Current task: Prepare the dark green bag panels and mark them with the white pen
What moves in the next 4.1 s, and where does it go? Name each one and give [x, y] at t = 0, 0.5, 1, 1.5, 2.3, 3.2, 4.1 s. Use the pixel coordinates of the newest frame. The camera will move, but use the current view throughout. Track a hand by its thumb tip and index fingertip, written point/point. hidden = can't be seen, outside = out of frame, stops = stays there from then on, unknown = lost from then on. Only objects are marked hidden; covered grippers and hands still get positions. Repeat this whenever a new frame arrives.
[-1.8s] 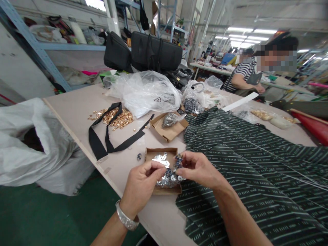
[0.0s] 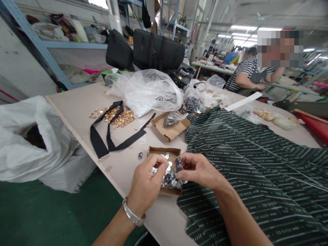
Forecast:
cluster of dark metal snap buttons: [178, 167] [176, 171] [178, 168] [181, 168] [177, 165] [163, 168] [157, 169]
left hand: [167, 163]/[168, 168] [170, 163]/[174, 166] [166, 163]/[169, 167] [164, 164]/[169, 169] [120, 202]/[121, 187] [170, 171]/[167, 165] [161, 169]/[163, 159]
right hand: [176, 177]/[178, 170] [174, 181]/[175, 174] [177, 177]/[180, 171] [179, 174]/[181, 169] [174, 173]/[176, 169] [167, 167]/[163, 166] [173, 159]/[168, 155]

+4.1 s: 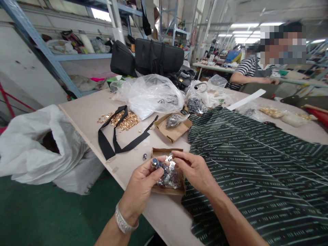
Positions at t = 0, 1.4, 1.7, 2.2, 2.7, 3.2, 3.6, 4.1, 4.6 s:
cluster of dark metal snap buttons: [160, 168] [159, 163] [157, 163] [155, 162] [156, 163] [156, 163] [159, 165] [154, 168] [157, 166]
left hand: [164, 168]/[166, 159] [162, 160]/[158, 156] [162, 160]/[159, 156] [158, 159]/[154, 154] [161, 160]/[156, 156] [160, 161]/[156, 156] [157, 163]/[154, 153] [152, 171]/[149, 156] [164, 167]/[157, 151]
right hand: [176, 159]/[171, 155] [167, 173]/[164, 158] [167, 169]/[165, 168] [170, 165]/[168, 157] [171, 164]/[170, 166] [170, 167]/[167, 168] [169, 177]/[159, 163] [168, 169]/[165, 165] [167, 169]/[164, 168]

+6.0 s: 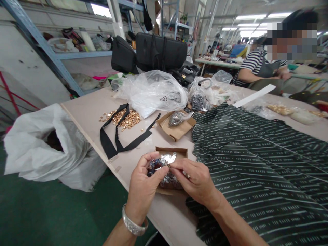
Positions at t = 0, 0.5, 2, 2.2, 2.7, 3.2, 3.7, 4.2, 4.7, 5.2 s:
cluster of dark metal snap buttons: [158, 165] [163, 170] [161, 175] [162, 173] [165, 174] [164, 169] [160, 171] [160, 172] [159, 176] [159, 175]
left hand: [166, 166]/[156, 156] [171, 174]/[160, 157] [169, 177]/[162, 160] [169, 176]/[160, 159] [169, 177]/[165, 167] [165, 165]/[158, 162] [163, 165]/[159, 165] [163, 167]/[161, 165] [164, 168]/[163, 168] [163, 165]/[161, 166]
right hand: [174, 169]/[169, 169] [175, 168]/[170, 157] [178, 163]/[173, 160] [174, 170]/[169, 166] [175, 169]/[172, 173] [168, 176]/[167, 166] [172, 168]/[169, 168] [171, 170]/[167, 161] [174, 165]/[172, 170] [173, 165]/[173, 171]

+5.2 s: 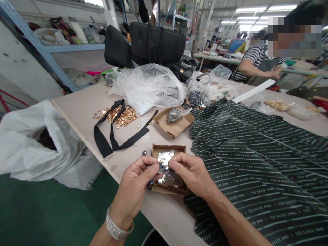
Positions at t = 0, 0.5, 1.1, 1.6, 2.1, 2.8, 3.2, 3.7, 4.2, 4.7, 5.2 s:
cluster of dark metal snap buttons: [156, 174] [160, 173] [166, 175] [161, 171] [155, 172] [155, 172] [154, 176] [157, 167] stops
left hand: [160, 164]/[158, 164] [162, 164]/[160, 163] [166, 165]/[162, 164] [166, 167]/[160, 166] [164, 168]/[159, 167] [162, 168]/[158, 166] [165, 177]/[162, 171] [159, 164]/[156, 159] [165, 169]/[164, 164] [162, 168]/[161, 161] [163, 167]/[160, 162]
right hand: [171, 163]/[171, 169] [164, 174]/[162, 171] [171, 163]/[170, 170] [166, 170]/[163, 166] [169, 170]/[165, 172] [173, 164]/[167, 161] [174, 162]/[175, 171] [167, 170]/[164, 165] [169, 166]/[166, 170] [174, 162]/[168, 157] [169, 167]/[164, 167]

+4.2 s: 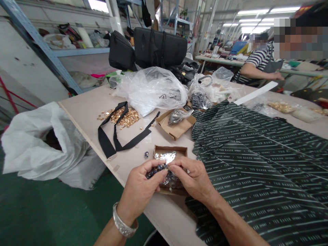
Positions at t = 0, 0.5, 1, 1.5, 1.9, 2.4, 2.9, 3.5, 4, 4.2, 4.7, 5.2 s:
cluster of dark metal snap buttons: [159, 169] [159, 167] [158, 167] [158, 167] [155, 167] [156, 166] [156, 163] [153, 163] [160, 160] [156, 161] [162, 162] [159, 161]
left hand: [167, 169]/[165, 165] [164, 169]/[163, 162] [165, 168]/[162, 163] [165, 167]/[162, 162] [163, 168]/[160, 164] [162, 164]/[160, 161] [161, 161]/[158, 160] [159, 161]/[155, 159] [168, 162]/[163, 158] [164, 161]/[159, 156] [169, 164]/[166, 160] [164, 161]/[161, 159]
right hand: [171, 167]/[167, 171] [175, 163]/[170, 158] [171, 168]/[166, 168] [170, 171]/[167, 164] [175, 161]/[171, 159] [171, 167]/[169, 165] [167, 174]/[166, 156] [173, 163]/[172, 163] [172, 166]/[174, 165] [174, 164]/[173, 162] [170, 169]/[170, 159] [172, 165]/[171, 161]

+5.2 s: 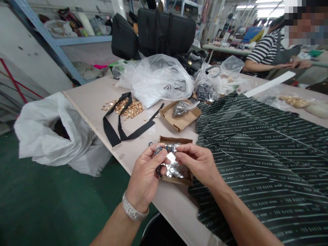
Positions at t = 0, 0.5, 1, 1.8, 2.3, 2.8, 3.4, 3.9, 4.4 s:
cluster of dark metal snap buttons: [163, 150] [163, 159] [161, 164] [148, 161] [137, 161] [147, 160] [156, 160] [149, 159] [154, 160]
left hand: [168, 150]/[165, 148] [170, 160]/[168, 154] [168, 166]/[165, 150] [158, 161]/[155, 154] [140, 157]/[140, 152] [145, 157]/[150, 148] [152, 155]/[160, 145] [145, 153]/[150, 143] [147, 158]/[154, 144]
right hand: [176, 154]/[175, 151] [174, 163]/[171, 151] [179, 154]/[174, 145] [185, 152]/[180, 152] [180, 164]/[179, 169] [178, 154]/[178, 159] [167, 163]/[159, 166] [177, 160]/[172, 158] [161, 181]/[161, 145]

